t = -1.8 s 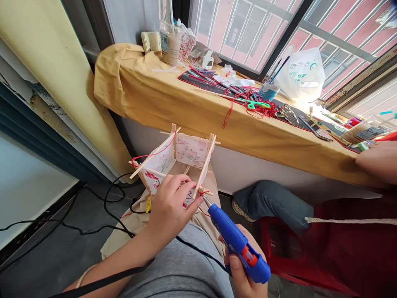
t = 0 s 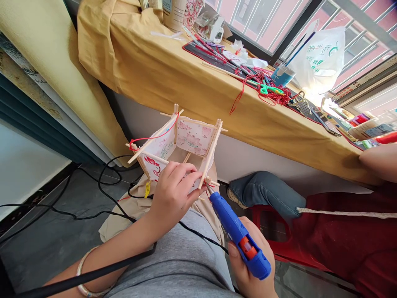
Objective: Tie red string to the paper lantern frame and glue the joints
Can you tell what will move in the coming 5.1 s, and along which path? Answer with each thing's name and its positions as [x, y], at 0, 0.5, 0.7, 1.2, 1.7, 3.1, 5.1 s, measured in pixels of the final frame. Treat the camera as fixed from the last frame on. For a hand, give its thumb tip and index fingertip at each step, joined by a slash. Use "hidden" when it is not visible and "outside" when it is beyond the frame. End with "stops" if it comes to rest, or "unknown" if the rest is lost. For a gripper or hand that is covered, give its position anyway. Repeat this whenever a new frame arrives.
blue hot glue gun: [239, 234] [240, 235] [243, 235] [248, 237] [250, 238] [249, 237] outside
left hand: [205, 184]/[203, 175] [206, 185]/[202, 175] [207, 185]/[203, 175] [207, 185]/[203, 176] [208, 184]/[204, 176] [204, 183]/[205, 177] [121, 18]/[112, 10]
right hand: [227, 241]/[228, 235] [228, 241]/[229, 234] [231, 241]/[230, 230] [235, 244]/[232, 234] stops

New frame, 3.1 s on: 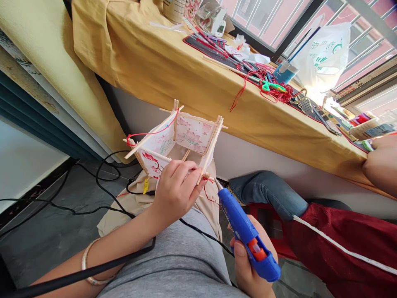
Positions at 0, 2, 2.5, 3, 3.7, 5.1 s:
blue hot glue gun: [247, 234] outside outside outside stops
painted paper lantern with stick frame: [177, 150] hidden hidden [177, 154] [179, 157] [176, 158]
left hand: [203, 181]/[204, 174] [118, 5]/outside outside/[93, 0] outside [116, 121]/[119, 124] [121, 149]/[128, 142]

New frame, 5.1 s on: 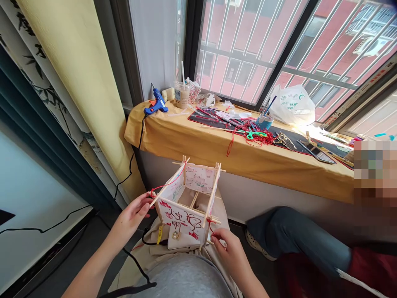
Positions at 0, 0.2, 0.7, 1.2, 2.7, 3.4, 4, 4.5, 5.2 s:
painted paper lantern with stick frame: [187, 203] [187, 205] [187, 205] [187, 205] [189, 210] [188, 205] [197, 192] [210, 207] [209, 201]
left hand: [149, 200]/[152, 192] [148, 186]/[152, 183] [177, 177]/[172, 183] [222, 100]/[215, 108] [225, 25]/[227, 32] [224, 40]/[228, 47] outside [217, 55]/[227, 68] [184, 194]/[186, 194]
right hand: [213, 238]/[211, 235] [220, 243]/[219, 250] [271, 205]/[263, 204] [226, 96]/[220, 96] [236, 72]/[229, 82] [206, 169]/[210, 171] [221, 169]/[220, 175] [239, 204]/[237, 212] [240, 179]/[238, 179]

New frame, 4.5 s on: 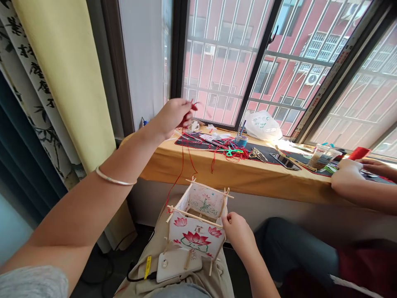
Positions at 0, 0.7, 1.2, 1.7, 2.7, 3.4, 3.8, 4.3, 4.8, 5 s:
painted paper lantern with stick frame: [198, 223] [200, 219] [189, 210] [188, 212] [183, 211] stops
length of red string: hidden hidden hidden hidden [232, 127] [262, 87] [236, 136] [184, 237] [186, 236] [182, 237]
left hand: [191, 105]/[198, 112] [174, 214]/[176, 215] [165, 186]/[166, 190] [158, 196]/[156, 192] [171, 224]/[170, 209] [160, 217]/[156, 213] [149, 221]/[154, 220] [181, 230]/[178, 247] [186, 228]/[181, 249] [183, 228]/[179, 249]
right hand: [226, 217]/[225, 225] [226, 193]/[224, 193] [222, 200]/[219, 201] [211, 165]/[212, 170] [234, 106]/[232, 113] [291, 34]/[288, 50] unknown

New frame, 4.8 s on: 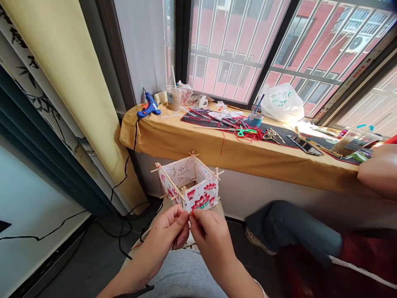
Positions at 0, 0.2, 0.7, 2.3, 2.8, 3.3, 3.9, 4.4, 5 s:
length of red string: [189, 215] [185, 217] [177, 219] [188, 216] [182, 222] [185, 219] stops
left hand: [190, 209]/[184, 227] [187, 209]/[183, 227] [179, 212]/[174, 230] unknown
right hand: [194, 216]/[189, 223] [191, 214]/[186, 224] [179, 221]/[177, 233] [197, 215]/[195, 215] [181, 222]/[182, 224] [199, 219]/[198, 222] [199, 222]/[193, 230] [198, 223]/[192, 230] [202, 223]/[192, 229]

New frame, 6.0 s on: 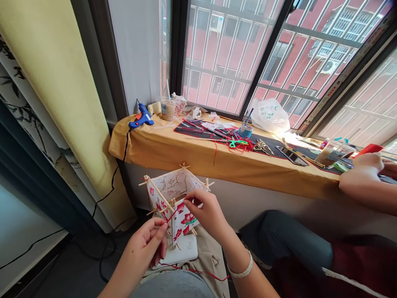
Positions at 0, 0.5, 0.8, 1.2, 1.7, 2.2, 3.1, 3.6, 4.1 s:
length of red string: [174, 213] [174, 211] [178, 212] [184, 211] [189, 213] [189, 215] [187, 214] [184, 211] [186, 214]
left hand: [171, 222]/[169, 231] [177, 216]/[175, 226] [181, 216]/[182, 221] [188, 216]/[189, 224] [193, 215]/[192, 221] [191, 215]/[187, 218] stops
right hand: [185, 202]/[184, 204] [178, 196]/[177, 199] [185, 201]/[183, 204] [186, 205]/[186, 208] [192, 207]/[191, 210] [193, 215]/[193, 218] [192, 216]/[189, 221] [183, 205]/[179, 206] [191, 211]/[188, 213]

